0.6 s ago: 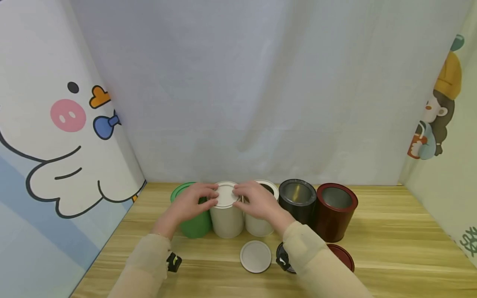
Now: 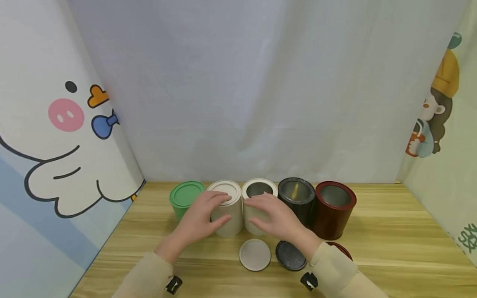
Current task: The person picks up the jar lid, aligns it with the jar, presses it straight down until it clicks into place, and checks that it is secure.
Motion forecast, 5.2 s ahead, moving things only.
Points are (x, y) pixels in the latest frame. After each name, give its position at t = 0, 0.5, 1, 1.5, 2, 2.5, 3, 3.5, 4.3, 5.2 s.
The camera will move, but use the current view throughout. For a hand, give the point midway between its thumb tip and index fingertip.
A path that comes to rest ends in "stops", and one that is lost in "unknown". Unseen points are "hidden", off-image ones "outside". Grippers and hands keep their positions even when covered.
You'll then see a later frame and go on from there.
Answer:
white round jar lid: (255, 255) (255, 255) (255, 255) (255, 255) (255, 255) (255, 255) (255, 256) (255, 257) (257, 256) (262, 243)
left hand: (228, 204) (238, 222) (246, 239) (248, 244) (247, 247) (245, 250) (246, 250) (246, 250) (246, 249) (250, 237)
right hand: (243, 207) (256, 221) (261, 237) (262, 244) (262, 247) (260, 248) (259, 249) (259, 249) (260, 248) (265, 237)

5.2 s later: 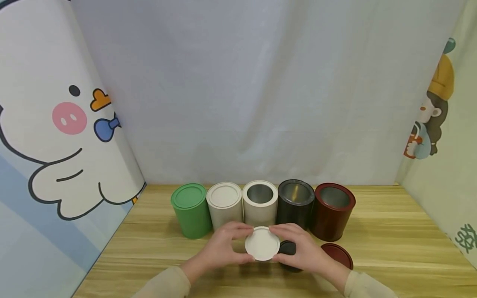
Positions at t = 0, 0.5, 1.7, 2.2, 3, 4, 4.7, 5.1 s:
white round jar lid: (262, 244) (263, 238) (262, 211) (261, 201) (260, 190) stops
left hand: (251, 238) (252, 233) (250, 208) (250, 198) (249, 188) (249, 190) stops
right hand: (266, 238) (267, 233) (266, 208) (265, 198) (264, 187) (263, 189) stops

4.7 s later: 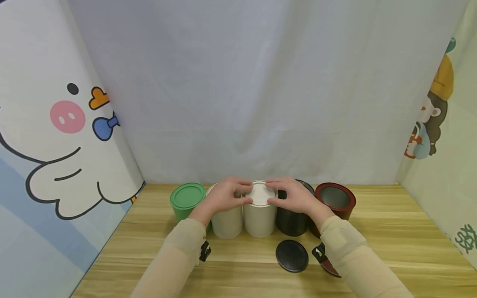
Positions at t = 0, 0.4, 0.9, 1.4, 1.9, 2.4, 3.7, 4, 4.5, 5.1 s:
left hand: (249, 191) (249, 193) (249, 193) (249, 194) (249, 196) (250, 195) (250, 194) (249, 193) (251, 196) (264, 217)
right hand: (263, 190) (262, 192) (261, 192) (261, 193) (261, 193) (261, 192) (261, 192) (264, 194) (276, 203) (292, 218)

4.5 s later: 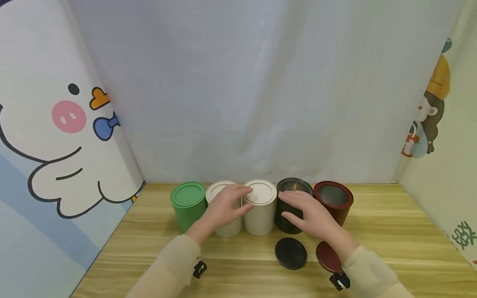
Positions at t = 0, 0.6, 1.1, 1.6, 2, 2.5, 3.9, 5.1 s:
left hand: (250, 195) (263, 215) (274, 234) (277, 241) (278, 245) (278, 247) (279, 247) (281, 238)
right hand: (275, 202) (291, 216) (295, 233) (296, 239) (296, 243) (294, 245) (289, 248) (293, 239)

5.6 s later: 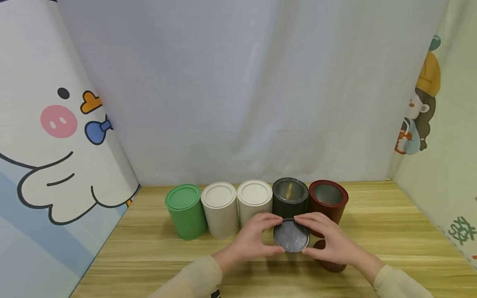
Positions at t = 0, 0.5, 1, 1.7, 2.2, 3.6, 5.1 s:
black round jar lid: (291, 235) (292, 226) (291, 214) (292, 195) (291, 191) stops
left hand: (278, 229) (277, 222) (279, 210) (279, 193) (278, 189) (280, 187) (278, 199)
right hand: (291, 229) (292, 220) (293, 210) (293, 194) (292, 189) (292, 187) (286, 187)

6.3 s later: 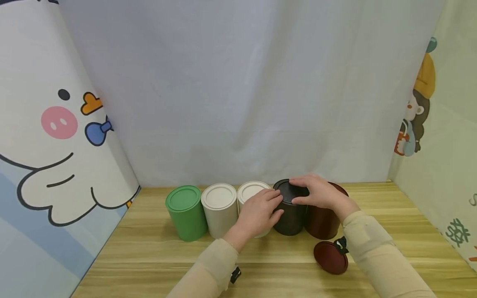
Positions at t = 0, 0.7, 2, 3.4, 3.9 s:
left hand: (278, 200) (278, 200) (278, 200) (295, 215) (300, 226)
right hand: (285, 189) (284, 190) (285, 190) (306, 203) (323, 221)

